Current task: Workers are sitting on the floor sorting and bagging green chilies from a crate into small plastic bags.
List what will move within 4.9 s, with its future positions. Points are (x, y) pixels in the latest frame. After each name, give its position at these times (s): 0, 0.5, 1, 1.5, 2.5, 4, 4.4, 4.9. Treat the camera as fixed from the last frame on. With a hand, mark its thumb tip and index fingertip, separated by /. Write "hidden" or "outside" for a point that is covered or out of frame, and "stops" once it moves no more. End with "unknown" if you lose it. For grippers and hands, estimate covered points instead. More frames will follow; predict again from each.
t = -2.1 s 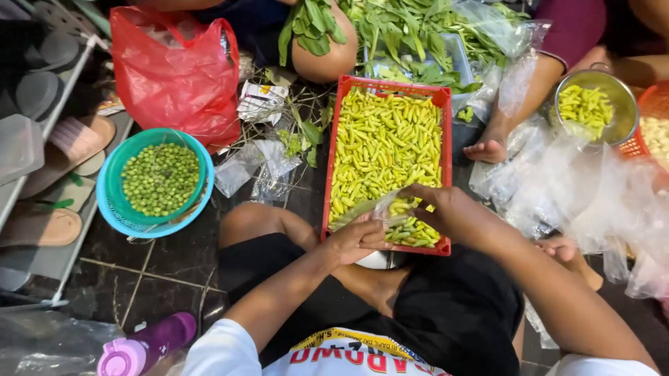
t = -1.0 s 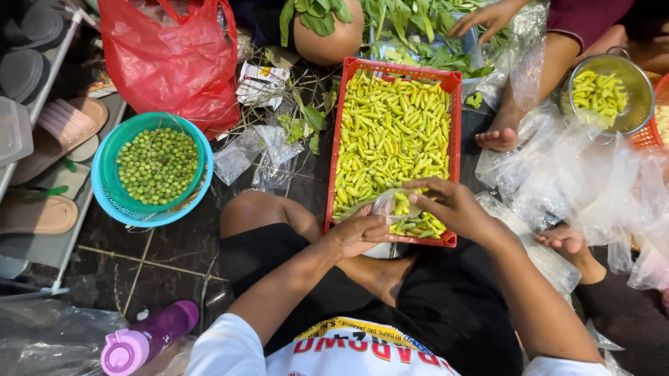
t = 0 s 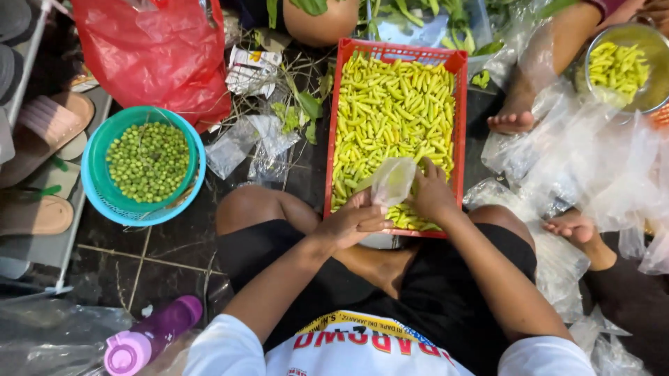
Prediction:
handful of green chilies: hidden (426, 167) (444, 174) (422, 173) (432, 172) (406, 183) (388, 170) (393, 176)
left hand: (389, 210)/(380, 203) (394, 212)/(394, 198) (397, 217)/(398, 200) (399, 213)/(401, 196) (413, 215)/(415, 197) (397, 215)/(409, 191) (383, 214)/(388, 201) (390, 213)/(393, 199)
right hand: (401, 197)/(413, 166) (413, 180)/(413, 157) (415, 191)/(409, 174) (416, 181)/(414, 176) (440, 185)/(423, 160) (424, 174)/(417, 163) (409, 166)/(413, 146) (408, 188)/(411, 173)

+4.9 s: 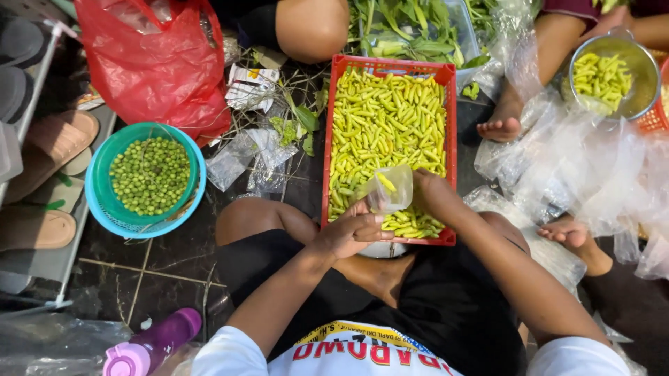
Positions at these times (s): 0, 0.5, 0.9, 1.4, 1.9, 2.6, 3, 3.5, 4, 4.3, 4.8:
small clear plastic bag: (387, 190) (385, 192) (378, 201) (383, 199) (386, 198) (382, 200) (384, 200) (374, 204) (376, 203) (381, 203) (380, 196)
handful of green chilies: hidden (438, 170) (400, 182) (397, 188) (391, 194) (389, 193) hidden hidden hidden hidden hidden
handful of green chilies: hidden hidden hidden hidden hidden hidden (415, 186) (390, 196) (389, 201) (389, 198) hidden
left hand: (384, 220)/(387, 206) (383, 219)/(396, 202) (390, 226)/(396, 208) (390, 225)/(392, 212) (386, 233)/(390, 219) (383, 233)/(390, 217) (384, 233)/(396, 212) (382, 234)/(384, 228) (382, 232)/(379, 229) (382, 232)/(377, 226) (372, 229)/(361, 226)
right hand: (404, 196)/(407, 181) (428, 192)/(420, 185) (391, 198)/(383, 170) (412, 192)/(396, 180) (403, 158)/(413, 131) (402, 196)/(400, 180) (428, 189)/(414, 180) (407, 204)/(392, 209) (402, 194)/(390, 183) (398, 184)/(392, 176) (414, 167)/(415, 159)

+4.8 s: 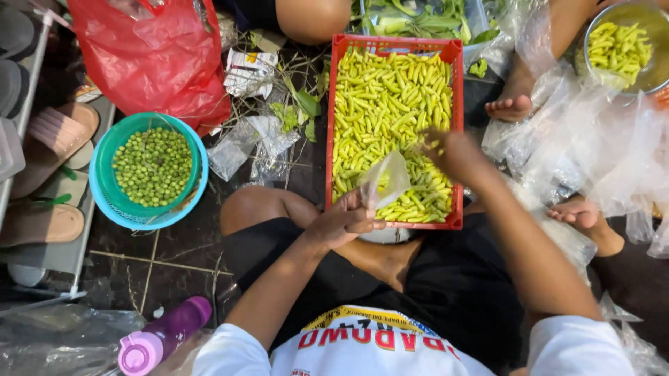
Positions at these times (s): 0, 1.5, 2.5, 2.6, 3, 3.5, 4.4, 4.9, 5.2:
small clear plastic bag: (385, 181) (380, 181) (386, 184) (386, 183) (387, 182) (378, 188) (389, 186) (390, 185) (396, 189)
handful of green chilies: hidden (409, 167) (410, 183) (409, 182) (408, 182) hidden hidden hidden hidden
left hand: (377, 215)/(366, 212) (377, 210)/(385, 193) (381, 212)/(393, 189) (382, 213)/(392, 191) (382, 212)/(390, 196) (386, 215)/(403, 191) (368, 216)/(378, 196) (368, 216)/(380, 193) (378, 216)/(390, 198)
right hand: (420, 150)/(421, 141) (405, 177)/(402, 150) (420, 197)/(400, 171) (420, 196)/(402, 175) (428, 180)/(407, 174) (397, 191)/(391, 180) (433, 171)/(429, 157) (431, 178)/(428, 166) (417, 200)/(414, 183)

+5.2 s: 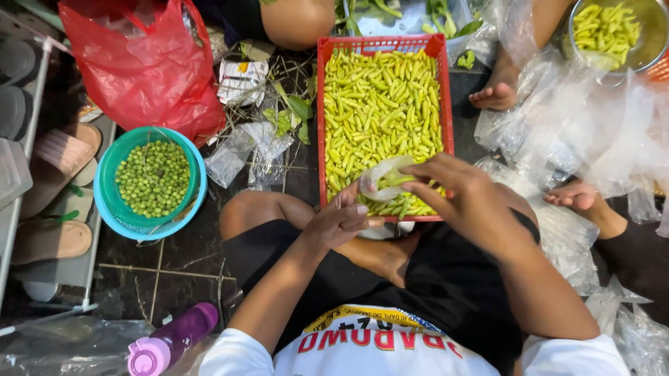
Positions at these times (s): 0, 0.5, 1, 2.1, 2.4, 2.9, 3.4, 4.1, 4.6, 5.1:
small clear plastic bag: (384, 181) (382, 188) (383, 243) (401, 335) (423, 344) (395, 307) (405, 334) (400, 317) (429, 305) outside
left hand: (370, 209)/(380, 190) (368, 215)/(379, 193) (373, 253)/(385, 229) (390, 321)/(385, 327) (406, 338)/(409, 345) (388, 308)/(387, 314) (417, 353)/(407, 358) (404, 321)/(390, 328) outside/(422, 349) outside
right hand: (402, 189)/(398, 173) (397, 180)/(390, 168) (396, 258)/(387, 230) outside/(398, 368) (476, 344)/(466, 327) (403, 343)/(396, 312) (453, 343)/(445, 360) (439, 310)/(428, 324) (399, 318)/(405, 328) (501, 363)/(478, 363)

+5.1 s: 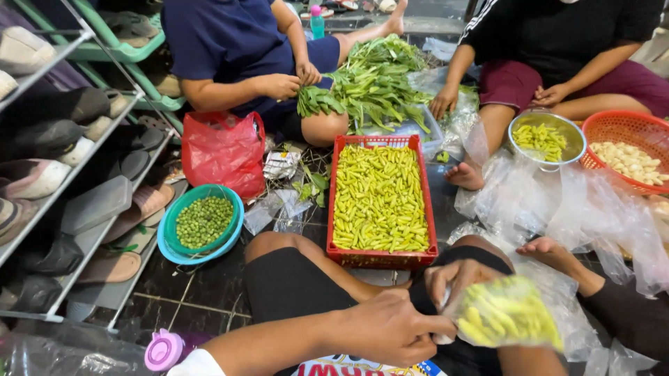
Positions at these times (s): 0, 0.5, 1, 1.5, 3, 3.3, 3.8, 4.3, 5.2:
small clear plastic bag: (504, 313) (387, 253) (383, 237) (381, 228) (378, 242) (379, 259) (385, 244) (379, 239) (379, 240)
left hand: (429, 332)/(451, 337) (392, 274)/(407, 264) (376, 246)/(389, 239) (378, 241)/(393, 226) (377, 251)/(388, 263) (372, 253)/(385, 265) (379, 253)/(378, 260) (377, 249)/(372, 255) (372, 253)/(370, 256)
right hand: (448, 300)/(437, 313) (412, 237)/(404, 239) (402, 228)/(393, 226) (386, 231)/(387, 224) (386, 242)/(386, 237) (385, 248)/(381, 243) (385, 241)/(389, 227) (384, 234)/(377, 230) (377, 230)/(379, 235)

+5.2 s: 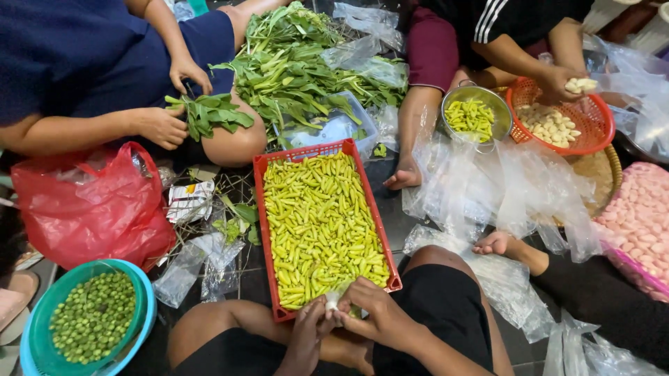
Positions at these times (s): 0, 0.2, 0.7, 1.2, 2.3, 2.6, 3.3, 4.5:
small clear plastic bag: (339, 301) (347, 293) (338, 294) (339, 299) (350, 284) (366, 283) (470, 203) (483, 174)
left hand: (331, 306)/(330, 310) (329, 300)/(323, 317) (333, 300)/(333, 299) (343, 307)/(338, 304) (354, 320)/(341, 316) (321, 312)/(317, 290) (311, 319)/(318, 319) (348, 327)/(348, 308)
right hand: (337, 314)/(339, 313) (339, 321)/(343, 320) (340, 307)/(339, 305) (342, 309)/(343, 308) (349, 327)/(353, 333) (402, 275)/(401, 276) (514, 194)/(512, 201) (366, 277)/(354, 258)

